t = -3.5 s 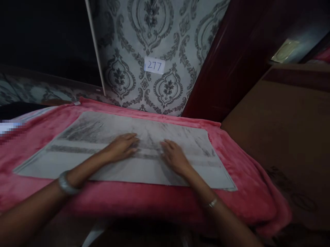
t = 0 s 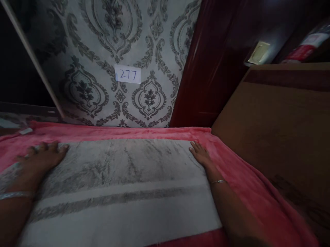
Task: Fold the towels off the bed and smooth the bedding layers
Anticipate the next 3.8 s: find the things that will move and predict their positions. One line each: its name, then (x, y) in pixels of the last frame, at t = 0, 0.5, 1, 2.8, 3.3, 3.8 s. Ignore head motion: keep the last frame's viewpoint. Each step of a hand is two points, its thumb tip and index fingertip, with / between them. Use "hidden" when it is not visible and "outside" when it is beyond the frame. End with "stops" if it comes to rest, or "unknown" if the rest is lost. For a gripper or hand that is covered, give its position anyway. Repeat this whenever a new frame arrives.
right hand: (192, 150)/(193, 144) (143, 153)/(142, 145) (192, 146)/(192, 140) unknown

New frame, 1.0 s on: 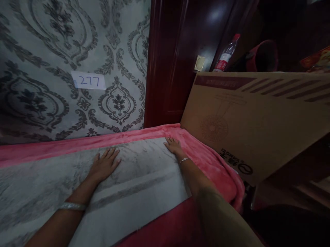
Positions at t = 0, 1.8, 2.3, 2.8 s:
left hand: (119, 163)/(118, 153) (14, 182)/(5, 174) (8, 180)/(1, 174) (83, 171)/(82, 160)

